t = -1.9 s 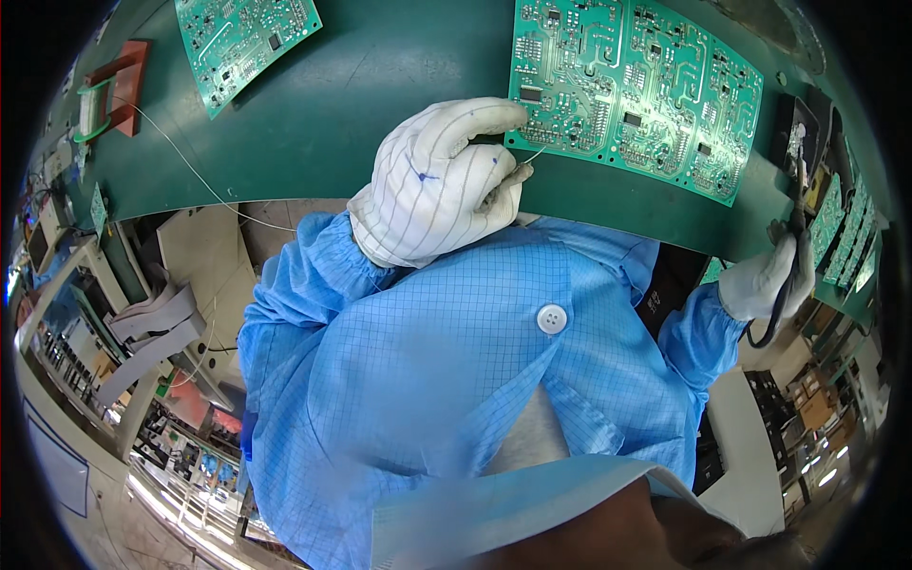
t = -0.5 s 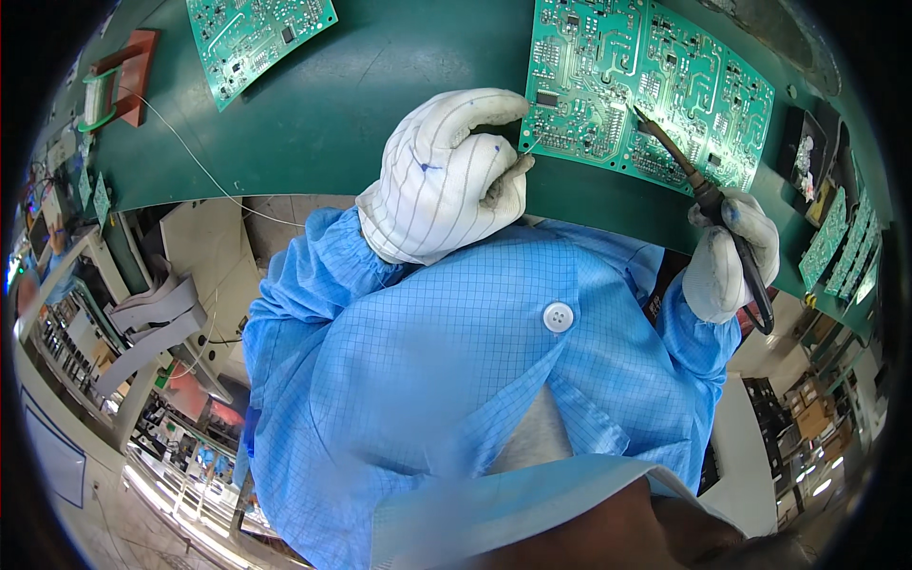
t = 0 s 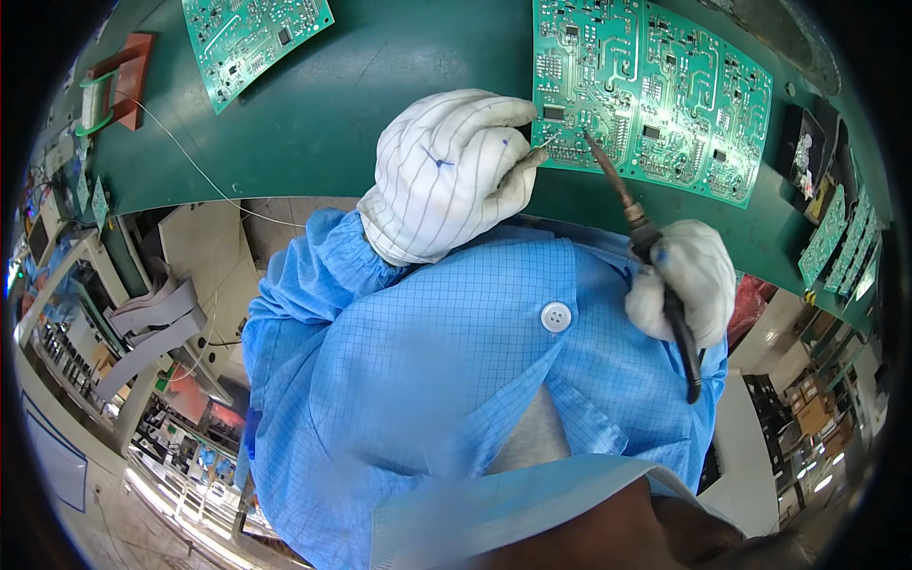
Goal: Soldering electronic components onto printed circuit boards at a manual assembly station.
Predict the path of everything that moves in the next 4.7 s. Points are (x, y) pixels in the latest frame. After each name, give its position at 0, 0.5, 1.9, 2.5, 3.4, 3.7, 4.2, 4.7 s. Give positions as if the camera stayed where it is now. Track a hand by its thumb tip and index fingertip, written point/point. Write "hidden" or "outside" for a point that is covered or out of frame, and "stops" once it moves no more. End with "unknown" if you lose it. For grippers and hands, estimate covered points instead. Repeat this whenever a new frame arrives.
soldering iron: (644, 237) (617, 235) (605, 239) (804, 249) (777, 197) (772, 201) (766, 212) (651, 229)
solder wire: (239, 205) (243, 208) (242, 212) (233, 208) (232, 186) (228, 185) (237, 191) (232, 203)
green circuit board panel: (654, 97) (654, 97) (654, 97) (654, 97) (662, 92) (658, 104) (658, 131) (664, 133)
left hand: (521, 151)/(508, 150) (528, 156)/(519, 147) (514, 144)/(509, 142) (514, 145)/(500, 134) (520, 90)/(503, 46) (524, 115)/(511, 59) (535, 150)/(517, 105) (528, 137)/(517, 127)
right hand: (648, 261)/(671, 244) (611, 265)/(626, 250) (608, 254)/(622, 246) (793, 245)/(804, 247) (768, 195)/(787, 181) (750, 197)/(773, 189) (752, 214)/(776, 205) (643, 250)/(670, 238)

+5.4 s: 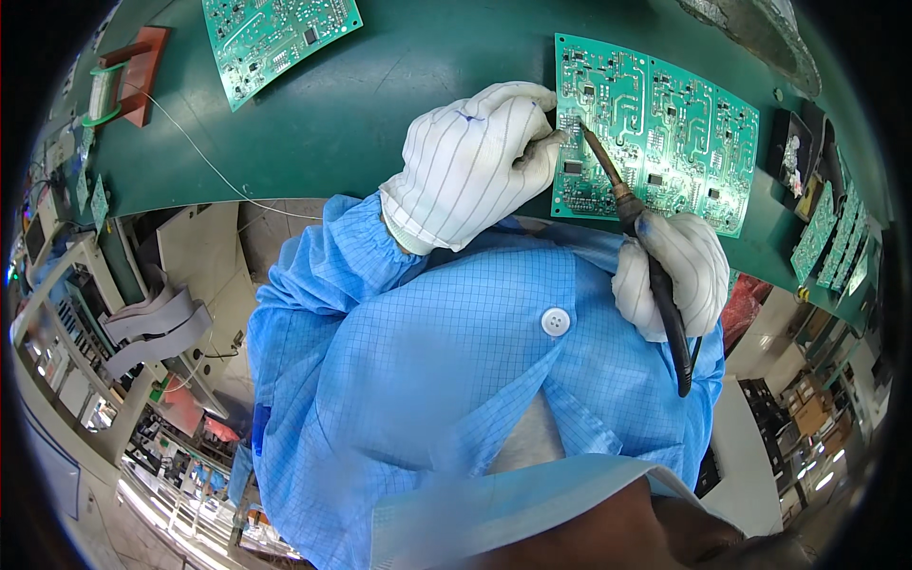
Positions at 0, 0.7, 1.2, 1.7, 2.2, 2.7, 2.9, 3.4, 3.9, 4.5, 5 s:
soldering iron: (631, 214) (613, 214) (697, 219) (797, 233) (768, 208) (776, 184) (721, 154) (672, 110) (665, 103) (750, 152) (796, 216)
solder wire: (249, 199) (246, 200) (243, 197) (247, 186) (251, 164) (232, 184) (239, 184) (238, 179) (241, 178) (239, 178) (237, 170)
left hand: (549, 141)/(529, 137) (525, 127)/(516, 125) (484, 110)/(491, 103) (513, 112)/(513, 104) (545, 86)/(512, 61) (515, 92)/(503, 78) (505, 99)/(494, 90) (505, 106)/(498, 94) (504, 104)/(495, 92) (501, 103)/(490, 93) (505, 96)/(492, 91)
right hand: (631, 233)/(649, 222) (613, 225)/(632, 220) (710, 233)/(724, 223) (791, 243)/(802, 237) (758, 207)/(772, 199) (774, 209)/(792, 187) (749, 185)/(749, 152) (706, 143)/(691, 108) (700, 141)/(681, 103) (748, 190)/(758, 163) (791, 234)/(800, 225)

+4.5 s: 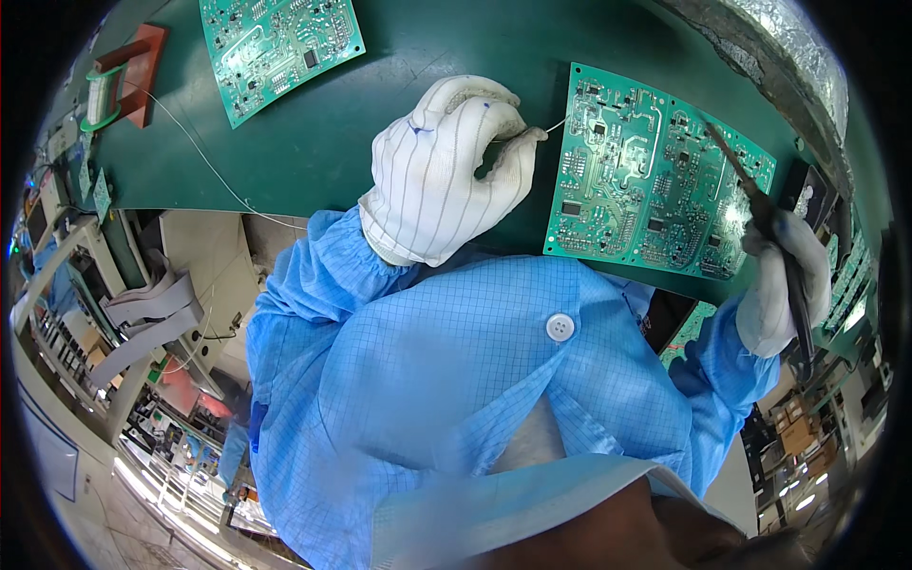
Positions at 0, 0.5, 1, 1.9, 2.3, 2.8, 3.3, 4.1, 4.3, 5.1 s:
soldering iron: (765, 214) (800, 266) (769, 266) (782, 252) (781, 251) (777, 288) (765, 281) (765, 279) (764, 281) (773, 226)
solder wire: (245, 205) (243, 201) (259, 187) (234, 190) (231, 192) (236, 197) (239, 177) (241, 181) (244, 179) (251, 263)
green circuit board panel: (664, 180) (664, 180) (672, 181) (662, 160) (663, 158) (698, 180) (676, 172) (657, 172) (656, 172) (649, 202)
left hand: (519, 138)/(510, 129) (525, 131)/(512, 127) (569, 138)/(535, 110) (525, 111)/(479, 93) (526, 119)/(480, 96) (566, 138)/(507, 117) (551, 96)/(560, 47) (536, 91)/(563, 56) (537, 91)/(561, 53) (621, 235)/(520, 209)
right hand: (756, 251)/(771, 227) (792, 283)/(802, 275) (755, 245)/(776, 237) (755, 235)/(786, 233) (754, 236)/(786, 234) (767, 239)/(799, 247) (758, 253)/(783, 246) (751, 251)/(777, 240) (750, 251)/(777, 237) (754, 218)/(771, 205)

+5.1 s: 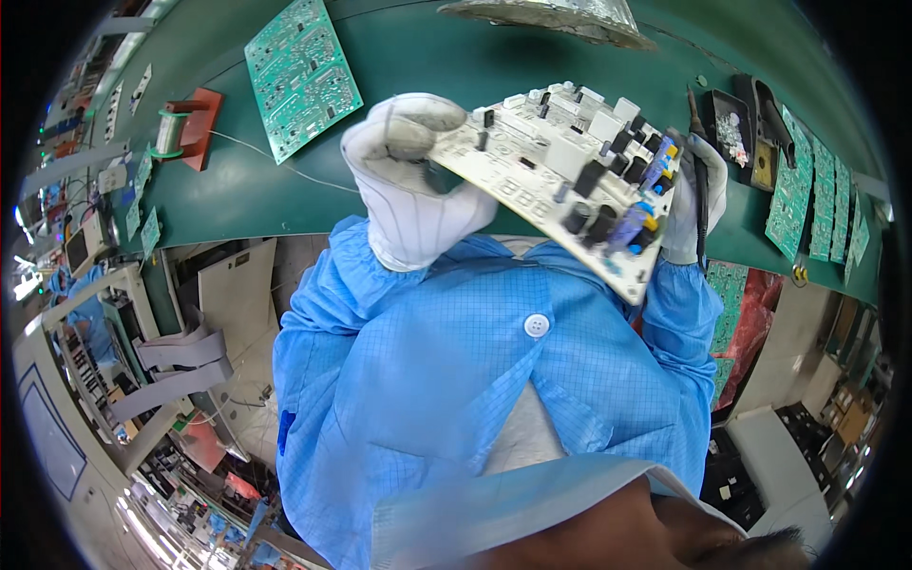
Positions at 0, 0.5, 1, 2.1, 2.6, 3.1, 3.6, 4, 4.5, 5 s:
soldering iron: (700, 157) (698, 147) (660, 123) (638, 120) (664, 135) (669, 152) (669, 151) (671, 156) (675, 159) (650, 182)
solder wire: (296, 174) (312, 180) (295, 194) (307, 189) (256, 176) outside (256, 36) (235, 75) (205, 190) (260, 155)
green circuit board panel: (570, 168) (598, 164) (623, 170) (619, 178) (509, 196) outside outside outside hidden hidden
green circuit board panel: (301, 77) (301, 77) (301, 77) (301, 77) (301, 77) (301, 77) (301, 77) (304, 69) (423, 123) (516, 148)
left hand: (514, 161)/(418, 131) (568, 214)/(508, 182) (454, 130)/(445, 97) (492, 157)/(487, 126) (337, 186)/(350, 145) outside outside (275, 86)/(244, 86) (392, 119)/(375, 79) (489, 96)/(482, 92)
right hand: (680, 158)/(691, 141) (658, 182)/(678, 153) (696, 180)/(667, 134) (693, 174)/(659, 135) (651, 167)/(642, 148) (650, 167)/(654, 148) (655, 166)/(657, 149) (656, 161)/(657, 144) (656, 162)/(658, 145) (632, 194)/(643, 172)

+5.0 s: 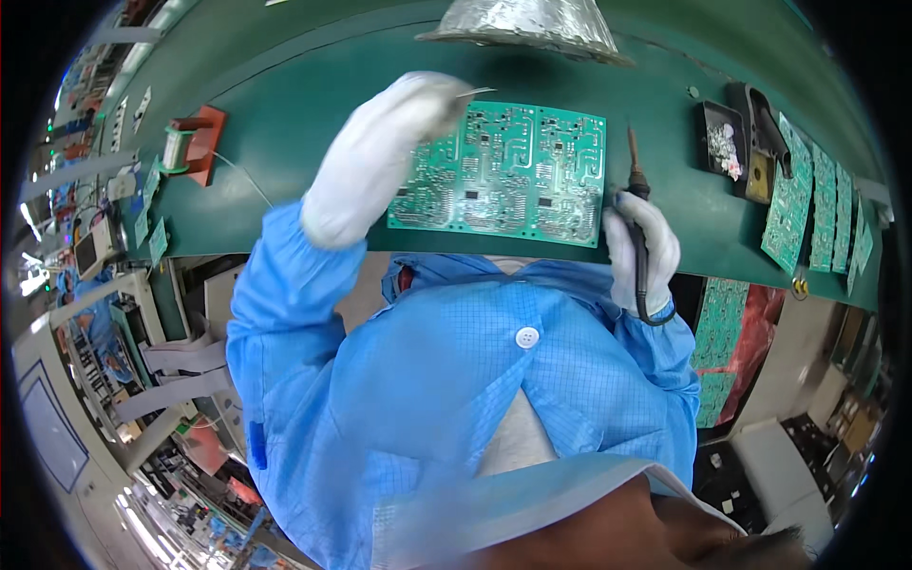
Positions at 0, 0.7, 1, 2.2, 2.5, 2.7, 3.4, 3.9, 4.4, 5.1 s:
soldering iron: (638, 199) (695, 226) (665, 219) (665, 212) (676, 222) (671, 228) (667, 226) (744, 212) (680, 224) (683, 216)
solder wire: (254, 182) (355, 176) (360, 177) (366, 177) (369, 171) (370, 171) (369, 172) (347, 181) (350, 191) (347, 191)
left hand: (466, 122)/(463, 116) (556, 181)/(556, 177) (552, 182)/(553, 179) (563, 191)/(562, 178) (565, 190)/(566, 178) (563, 194)/(569, 180) (560, 191)/(567, 177) (518, 192)/(524, 177) (537, 187)/(539, 172) (523, 186)/(527, 178)
right hand: (620, 213)/(631, 190) (701, 239)/(712, 222) (668, 240)/(678, 219) (665, 241)/(675, 213) (672, 249)/(685, 224) (670, 249)/(681, 226) (665, 242)/(679, 224) (739, 212)/(751, 205) (688, 236)/(697, 220) (688, 233)/(702, 212)

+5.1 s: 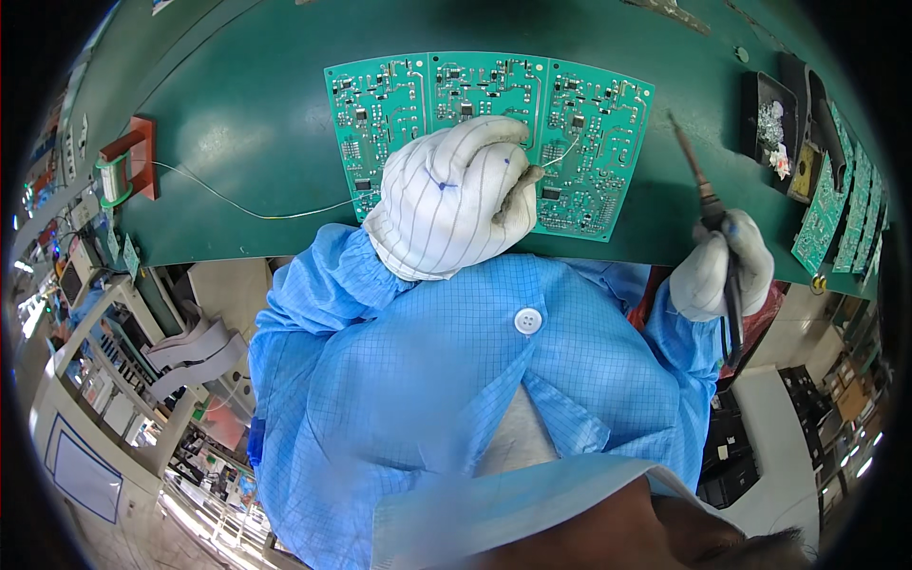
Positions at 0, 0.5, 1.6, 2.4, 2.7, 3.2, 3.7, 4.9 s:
soldering iron: (714, 217) (773, 207) (728, 193) (674, 257) (673, 255) (673, 251) (675, 251) (683, 237)
solder wire: (278, 217) (276, 218) (280, 222) (290, 201) (297, 199) (298, 205) (298, 207) (301, 214)
left hand: (509, 168)/(513, 163) (510, 174)/(510, 162) (510, 183)/(516, 179) (530, 195)/(538, 195) (537, 212)/(547, 199) (527, 217)/(534, 205) (523, 233)/(519, 223) (530, 223)/(530, 215)
right hand: (717, 236)/(739, 220) (772, 229)/(782, 222) (730, 215)/(746, 198) (674, 278)/(692, 264) (662, 274)/(689, 262) (664, 269)/(689, 260) (665, 270)/(688, 260) (689, 268)/(694, 245)

